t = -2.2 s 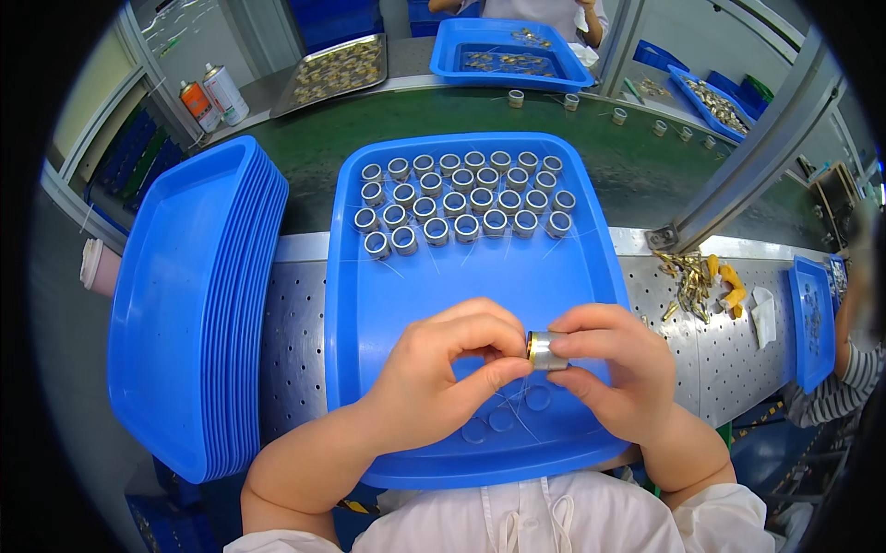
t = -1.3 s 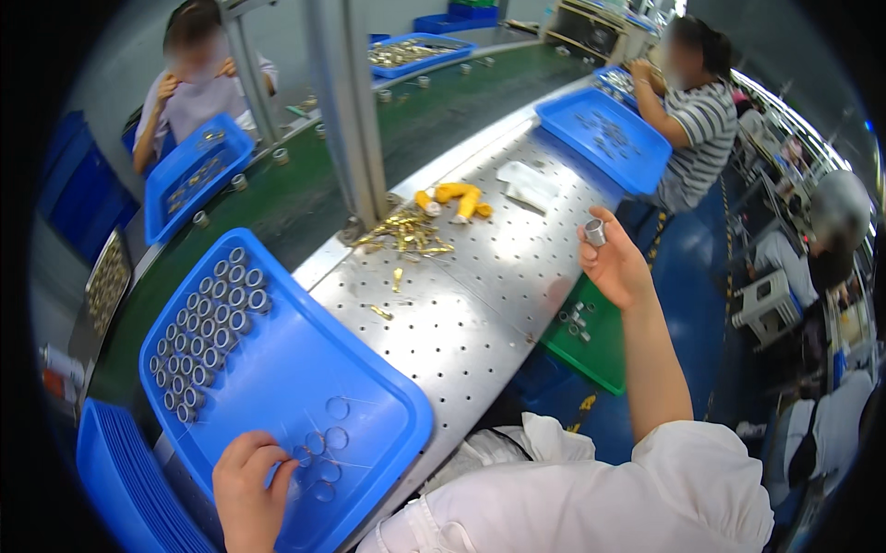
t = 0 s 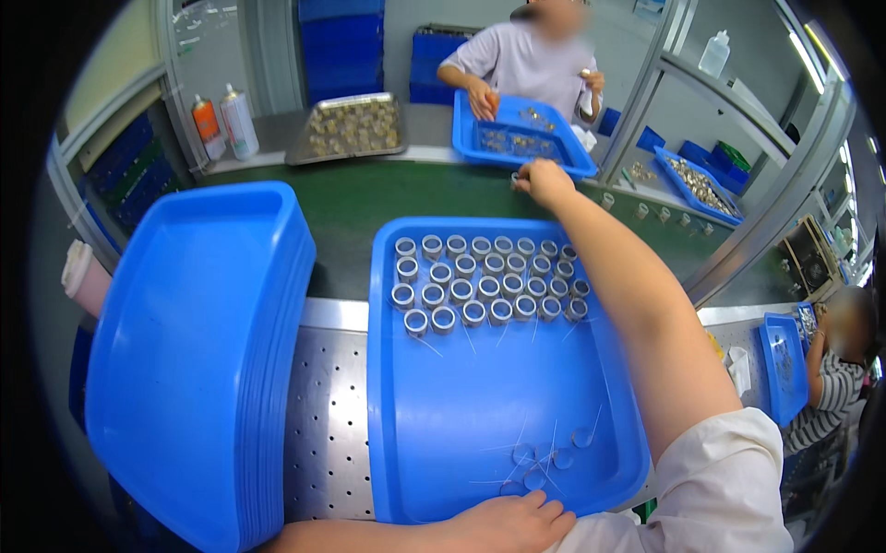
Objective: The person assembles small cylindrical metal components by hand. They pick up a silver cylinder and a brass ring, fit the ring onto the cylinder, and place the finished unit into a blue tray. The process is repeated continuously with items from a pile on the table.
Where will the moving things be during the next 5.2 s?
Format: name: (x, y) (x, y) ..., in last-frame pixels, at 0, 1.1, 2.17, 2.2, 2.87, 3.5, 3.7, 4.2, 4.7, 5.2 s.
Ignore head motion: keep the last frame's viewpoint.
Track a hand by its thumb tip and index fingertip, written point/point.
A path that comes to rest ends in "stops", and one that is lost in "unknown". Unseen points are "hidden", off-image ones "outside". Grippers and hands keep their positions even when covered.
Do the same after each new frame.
silver metal cylinder: (518, 181) (591, 331) stops
silver metal cylinder: (569, 186) (569, 186) (570, 304) (564, 327) stops
silver metal cylinder: (596, 195) (596, 195) (596, 195) (596, 195) (596, 195) (596, 195) (596, 195) (590, 193) (543, 341) (541, 334)
left hand: (538, 542)/(554, 527) (529, 539)/(549, 527) (533, 552)/(546, 540) stops
right hand: (517, 186)/(521, 181) (608, 340)/(603, 333) (585, 306)/(575, 297) (588, 326)/(577, 317) (603, 352)/(601, 337) (579, 346)/(578, 331) (582, 321)/(581, 305) (586, 199)/(588, 194) (568, 351)/(553, 339) (592, 241)/(588, 232)

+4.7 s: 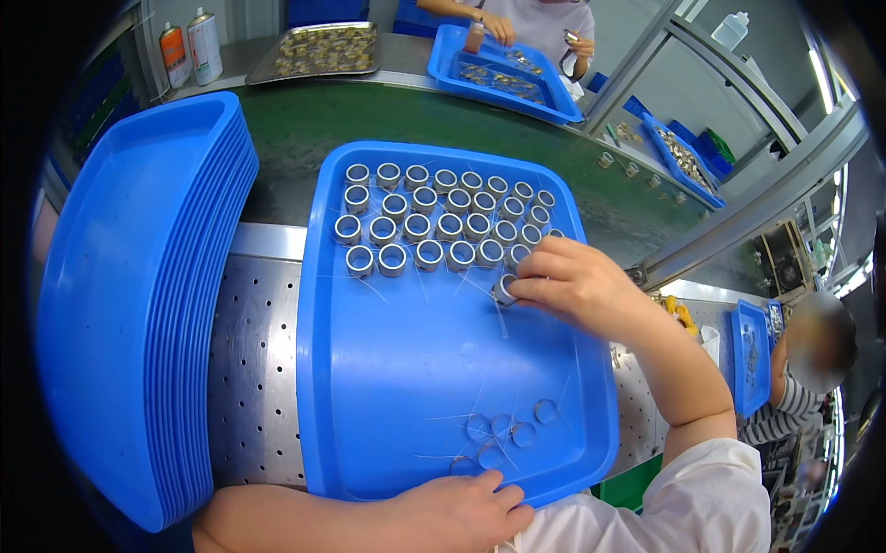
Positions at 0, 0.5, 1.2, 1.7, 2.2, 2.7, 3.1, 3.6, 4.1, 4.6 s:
silver metal cylinder: (605, 160) (605, 160) (562, 113) (478, 278) stops
silver metal cylinder: hidden hidden hidden hidden (632, 167) (632, 167) (632, 167) (674, 193) (617, 325) (402, 293)
left hand: (492, 538)/(506, 525) (485, 532)/(503, 521) (488, 539)/(502, 527) (479, 534)/(511, 513) (470, 534)/(503, 513) (466, 533)/(493, 506) (473, 528)/(497, 502) (481, 530)/(506, 498) outside/(465, 538) outside/(436, 543)
right hand: (535, 304)/(519, 289) (573, 186)/(570, 176) (568, 116)/(567, 115) (493, 301)/(486, 286) (717, 298)/(709, 296) (632, 170)/(629, 166) (621, 178)/(618, 164) (671, 195)/(671, 189) (615, 314)/(612, 303) (457, 291)/(447, 284)

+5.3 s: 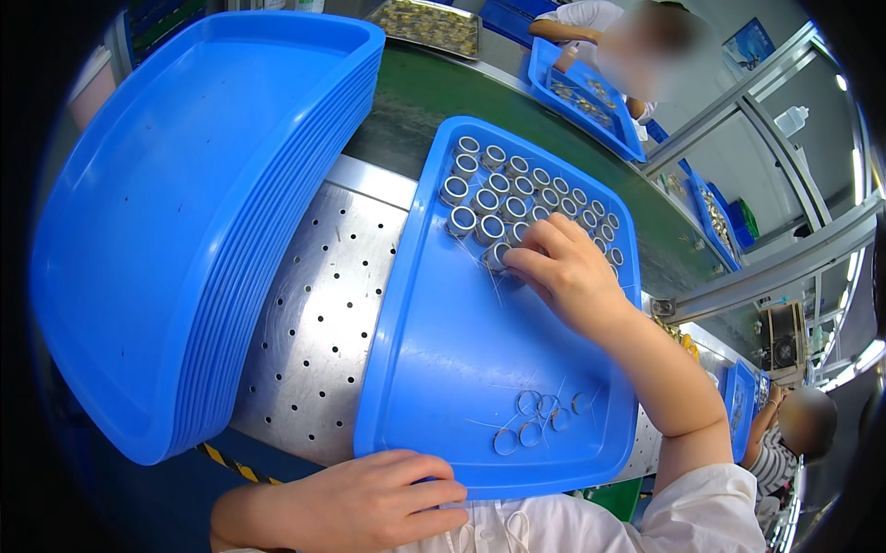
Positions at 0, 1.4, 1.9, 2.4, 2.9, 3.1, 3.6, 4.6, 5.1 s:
silver metal cylinder: hidden hidden (686, 238) hidden hidden hidden (580, 327) (434, 288) (425, 278)
silver metal cylinder: hidden hidden (716, 267) (707, 257) (739, 262) (774, 312) (582, 376) (503, 290) (466, 250)
left hand: (432, 526)/(467, 516) (502, 512)/(537, 495) (549, 500)/(562, 480) (553, 497)/(564, 481) (548, 498)/(561, 482) (542, 496)/(559, 481) (479, 532)/(504, 516) (458, 540)/(489, 524) (489, 530)/(514, 520)
right hand: (523, 275)/(513, 260) (709, 356)/(703, 348) (685, 241)/(686, 237) (702, 256)/(703, 254) (736, 261)/(735, 260) (773, 320)/(770, 313) (592, 385)/(585, 369) (457, 305)/(446, 293) (669, 394)/(665, 383)

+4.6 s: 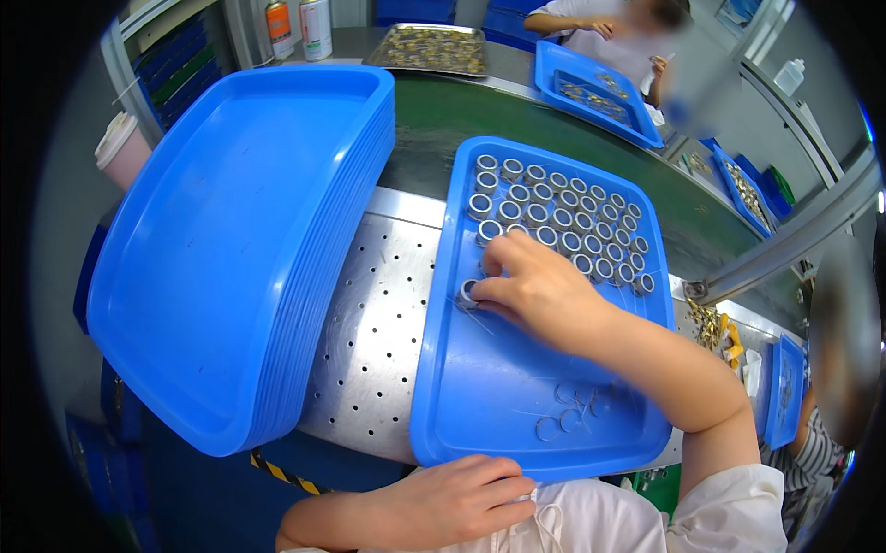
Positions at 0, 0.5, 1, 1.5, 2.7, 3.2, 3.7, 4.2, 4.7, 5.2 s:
silver metal cylinder: (533, 286) (498, 255) stops
silver cylinder with brass ring: (773, 251) (773, 251) (773, 251) (773, 251) (773, 251) (773, 251) (773, 251) (764, 248) (807, 309) (714, 420)
thin ring with thread: hidden hidden (759, 358) (693, 373) hidden hidden hidden hidden hidden hidden
left hand: (501, 522)/(530, 505) (529, 511)/(552, 501) (601, 506)/(621, 495) (568, 511)/(586, 500) (561, 483)/(574, 474) (556, 477)/(569, 469) (550, 486)/(563, 475) (530, 494)/(543, 486) (553, 477)/(569, 465) (632, 436)/(647, 416)
right hand: (492, 305)/(482, 296) (702, 372)/(698, 362) (748, 362)/(751, 357) (681, 390)/(679, 384) (748, 298)/(744, 296) (683, 198)/(681, 193) (753, 255)/(751, 246) (754, 248)/(751, 247) (771, 305)/(766, 302) (645, 421)/(643, 406)

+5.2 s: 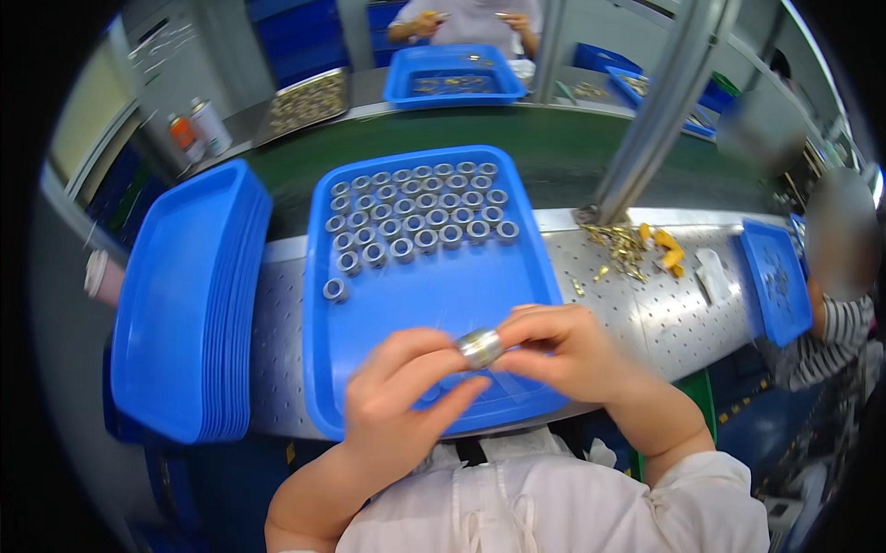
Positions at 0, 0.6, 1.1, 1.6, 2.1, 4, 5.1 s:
silver cylinder with brass ring: (479, 348) (439, 295) (429, 276) (444, 300) (428, 311) (423, 303) (428, 297)
left hand: (470, 382)/(462, 359) (431, 331)/(428, 313) (437, 323)/(441, 304) (430, 337)/(437, 316) (432, 347)/(426, 327) (432, 334)/(426, 317) (433, 328)/(430, 312)
right hand: (497, 365)/(486, 350) (594, 240)/(589, 223) (465, 322)/(462, 277) (460, 343)/(463, 302) (452, 347)/(454, 314) (454, 342)/(449, 308) (451, 338)/(456, 304)

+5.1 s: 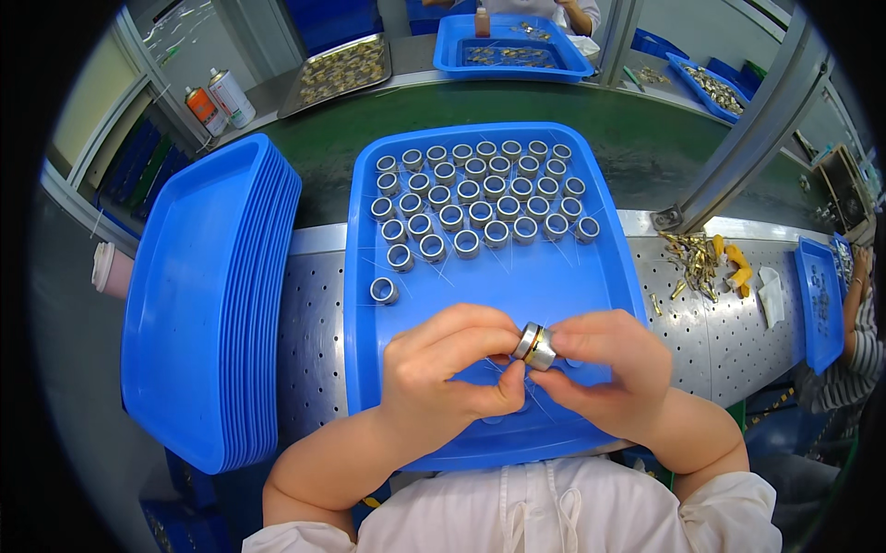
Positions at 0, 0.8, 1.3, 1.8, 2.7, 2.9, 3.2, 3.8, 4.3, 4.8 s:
silver cylinder with brass ring: (536, 347) (528, 344) (487, 348) (501, 337) (535, 348) (537, 346) (538, 342) (543, 349) (541, 360) (540, 373)
left hand: (514, 360)/(517, 346) (505, 361)/(511, 343) (456, 359)/(465, 346) (475, 352)/(479, 335) (510, 360)/(511, 348) (512, 360)/(515, 348) (515, 359)/(517, 341) (516, 369)/(521, 346) (522, 391)/(532, 334) (524, 403)/(533, 348)
right hand: (535, 374)/(554, 342) (535, 368)/(545, 339) (508, 385)/(517, 349) (521, 366)/(530, 329) (533, 376)/(554, 340) (537, 371)/(553, 338) (546, 367)/(543, 348) (539, 374)/(557, 337) (548, 379)/(552, 348) (546, 391)/(549, 352)

